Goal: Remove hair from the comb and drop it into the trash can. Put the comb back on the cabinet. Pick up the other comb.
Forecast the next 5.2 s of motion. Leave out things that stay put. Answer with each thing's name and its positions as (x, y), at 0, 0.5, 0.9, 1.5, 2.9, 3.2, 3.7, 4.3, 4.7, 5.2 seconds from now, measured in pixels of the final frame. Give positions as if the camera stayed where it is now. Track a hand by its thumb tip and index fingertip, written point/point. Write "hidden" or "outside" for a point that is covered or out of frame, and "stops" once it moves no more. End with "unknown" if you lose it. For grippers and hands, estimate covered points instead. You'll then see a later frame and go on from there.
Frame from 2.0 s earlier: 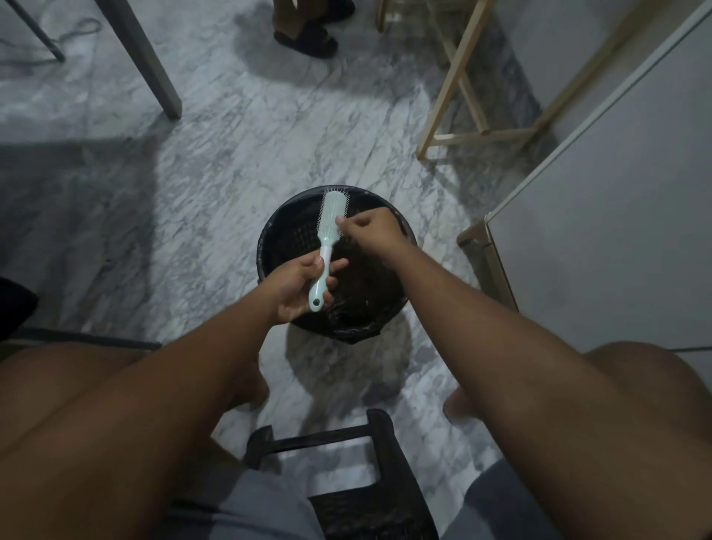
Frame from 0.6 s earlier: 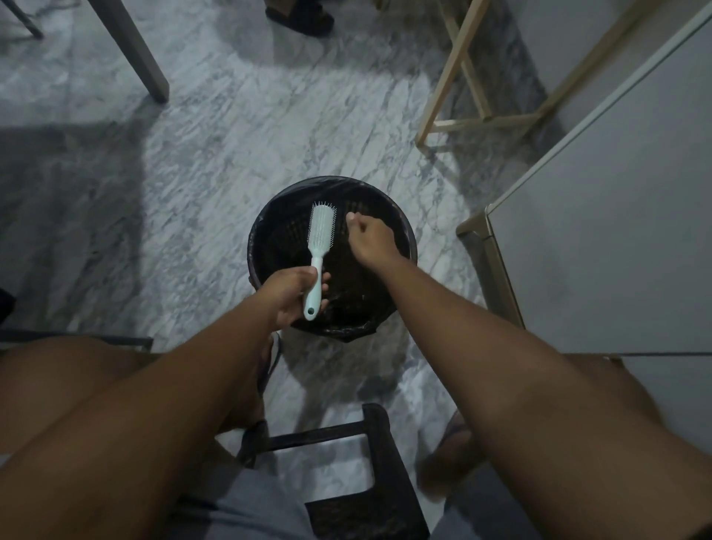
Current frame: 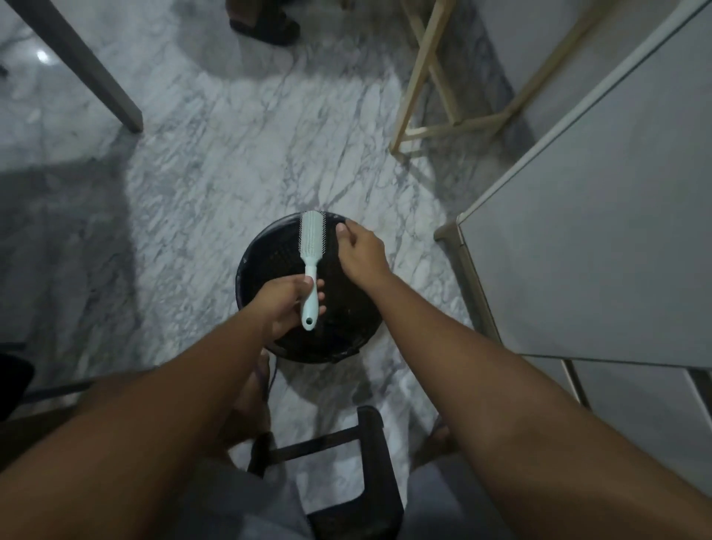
mint green hairbrush: (311, 265) outside hidden hidden hidden hidden hidden hidden hidden hidden
pink hairbrush: hidden hidden outside outside outside outside outside outside outside (318, 241)
left hand: (312, 284)/(319, 283) outside/(558, 15) unknown
right hand: (339, 227)/(345, 223) outside unknown

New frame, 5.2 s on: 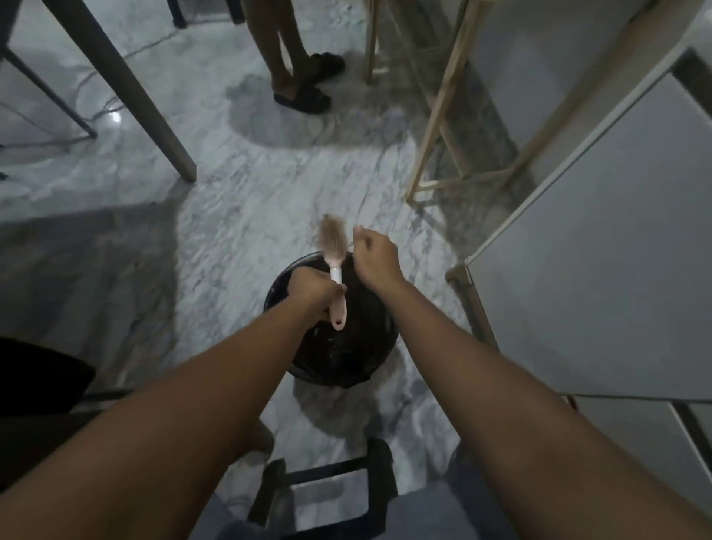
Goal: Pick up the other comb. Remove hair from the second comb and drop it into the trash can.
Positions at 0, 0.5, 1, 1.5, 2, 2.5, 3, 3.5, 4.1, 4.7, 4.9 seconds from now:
pink hairbrush: (336, 272) (316, 328) (324, 326) (319, 315) (305, 322) (306, 324) (302, 321) (313, 319) (299, 312) (312, 313) (312, 313)
left hand: (345, 289)/(338, 289) (325, 337)/(319, 335) (331, 338)/(324, 331) (320, 319)/(329, 320) (308, 325)/(314, 326) (307, 328)/(314, 327) (304, 328)/(310, 324) (313, 325)/(319, 321) (300, 317)/(306, 315) (313, 318)/(318, 314) (313, 318)/(318, 314)
right hand: (360, 227)/(356, 257) (333, 300)/(338, 290) (332, 314)/(341, 300) (334, 302)/(333, 303) (351, 290)/(350, 290) (322, 300)/(322, 298) (362, 280)/(361, 280) (321, 296)/(326, 276) (359, 330)/(357, 329) (328, 302)/(330, 270) (331, 295)/(329, 293)

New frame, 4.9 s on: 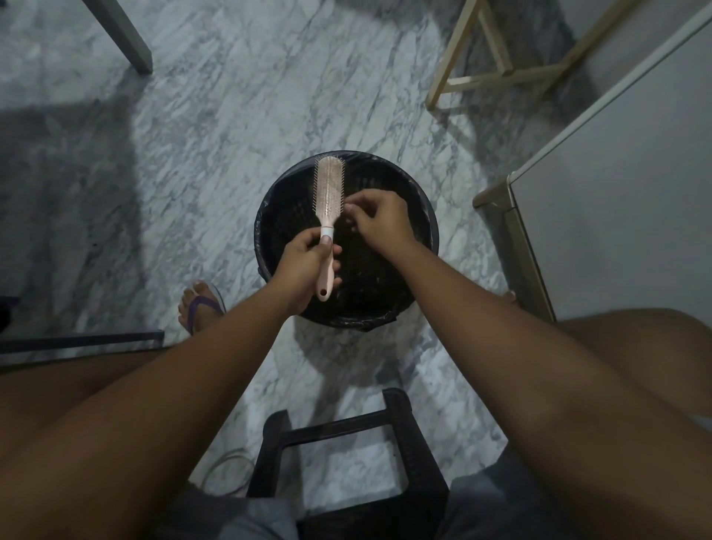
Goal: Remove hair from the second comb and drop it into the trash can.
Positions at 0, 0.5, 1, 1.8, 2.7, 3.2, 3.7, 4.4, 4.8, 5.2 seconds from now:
pink hairbrush: (327, 228) (313, 229) (331, 237) (329, 239) (335, 240) (331, 239) (333, 235) (338, 228) (334, 226) (325, 226)
left hand: (326, 239)/(334, 233) (315, 236)/(320, 235) (331, 249)/(333, 241) (330, 250)/(331, 242) (336, 251)/(335, 241) (333, 251)/(334, 244) (338, 247)/(338, 240) (339, 245)/(351, 233) (334, 246)/(347, 235) (326, 246)/(338, 235)
right hand: (350, 207)/(347, 205) (421, 198)/(415, 197) (328, 199)/(347, 167) (380, 143)/(375, 149) (338, 205)/(344, 210) (371, 157)/(366, 167) (353, 194)/(362, 188) (333, 189)/(330, 180) (348, 169)/(347, 171) (400, 156)/(396, 162)

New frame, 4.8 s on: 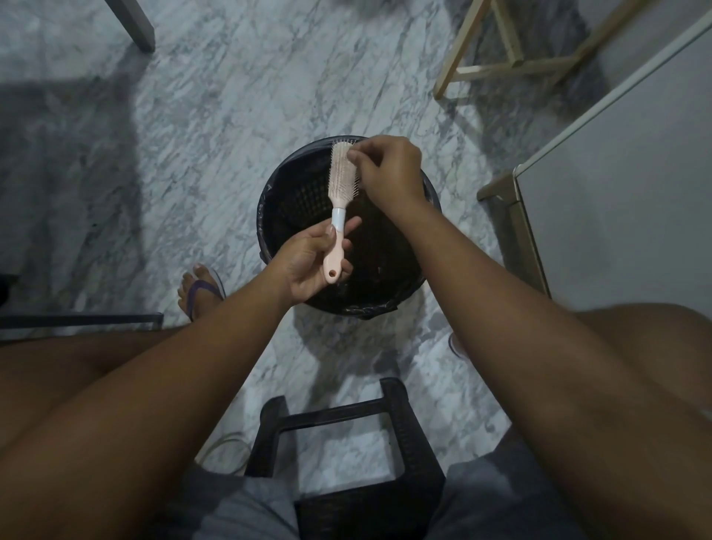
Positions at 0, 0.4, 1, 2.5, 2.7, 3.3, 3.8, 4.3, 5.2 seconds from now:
pink hairbrush: (338, 212) (329, 211) (342, 213) (351, 223) (354, 228) (335, 220) (335, 215) (340, 224) (337, 223)
left hand: (338, 232)/(351, 221) (329, 231)/(341, 221) (339, 236)/(350, 223) (346, 247)/(357, 234) (349, 251)/(360, 238) (333, 243)/(344, 230) (333, 239)/(344, 225) (337, 246)/(346, 233) (336, 243)/(346, 231)
right hand: (354, 153)/(354, 155) (409, 140)/(404, 147) (348, 157)/(382, 136) (375, 141)/(370, 176) (368, 147)/(384, 186) (398, 68)/(414, 122) (387, 184)/(387, 197) (363, 173)/(367, 173) (334, 207)/(348, 194)

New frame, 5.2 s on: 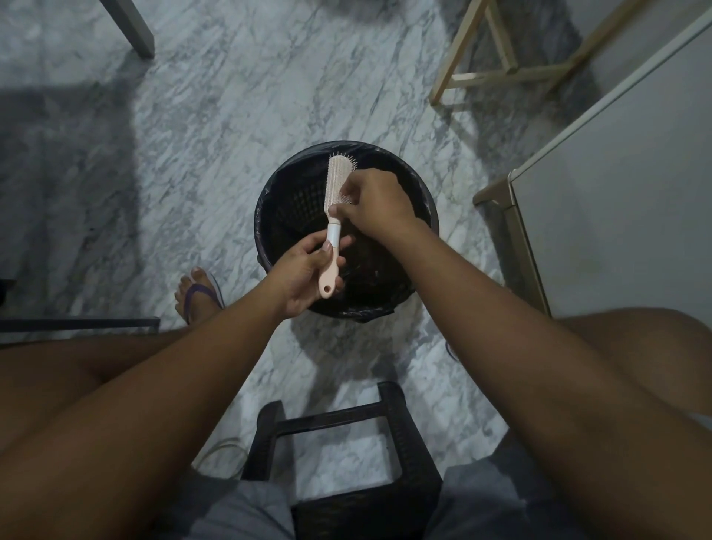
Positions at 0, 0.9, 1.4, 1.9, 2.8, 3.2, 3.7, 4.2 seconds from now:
left hand: (333, 246)/(342, 234) (338, 246)/(347, 234) (341, 258)/(350, 247) (336, 254)/(344, 243) (342, 260)/(350, 249) (341, 256)/(349, 245) (340, 248)/(349, 237) (343, 248)/(349, 238)
right hand: (330, 211)/(344, 198) (340, 175)/(355, 152) (357, 170)/(368, 180) (345, 163)/(355, 162) (368, 153)/(365, 166) (356, 163)/(356, 160) (348, 192)/(346, 191) (345, 183)/(351, 191)

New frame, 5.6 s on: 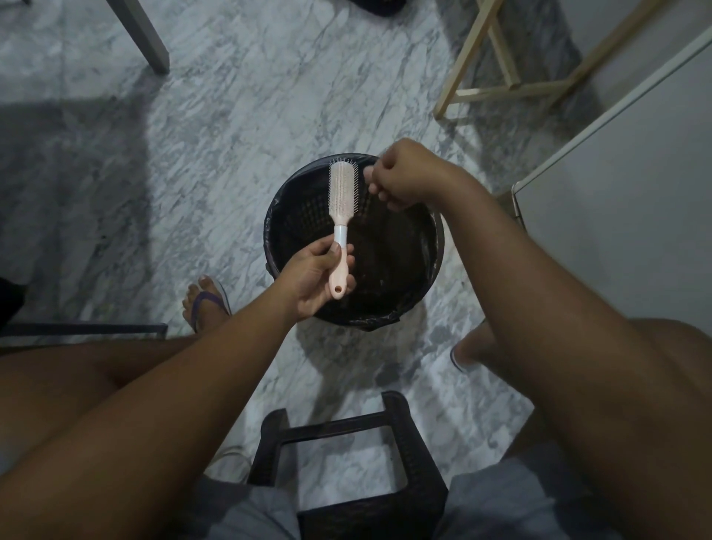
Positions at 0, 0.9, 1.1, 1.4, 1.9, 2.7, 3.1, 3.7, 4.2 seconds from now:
left hand: (342, 248)/(349, 242) (339, 246)/(349, 244) (340, 241)/(350, 238) (337, 247)/(347, 245) (340, 261)/(348, 257) (336, 251)/(346, 238) (340, 252)/(352, 242) (340, 264)/(354, 252) (336, 260)/(351, 249)
right hand: (371, 169)/(371, 189) (347, 211)/(359, 225) (354, 199)/(363, 220) (382, 169)/(373, 173) (349, 204)/(354, 201) (375, 173)/(369, 176) (350, 192)/(358, 180) (347, 182)/(361, 177) (378, 159)/(374, 166)

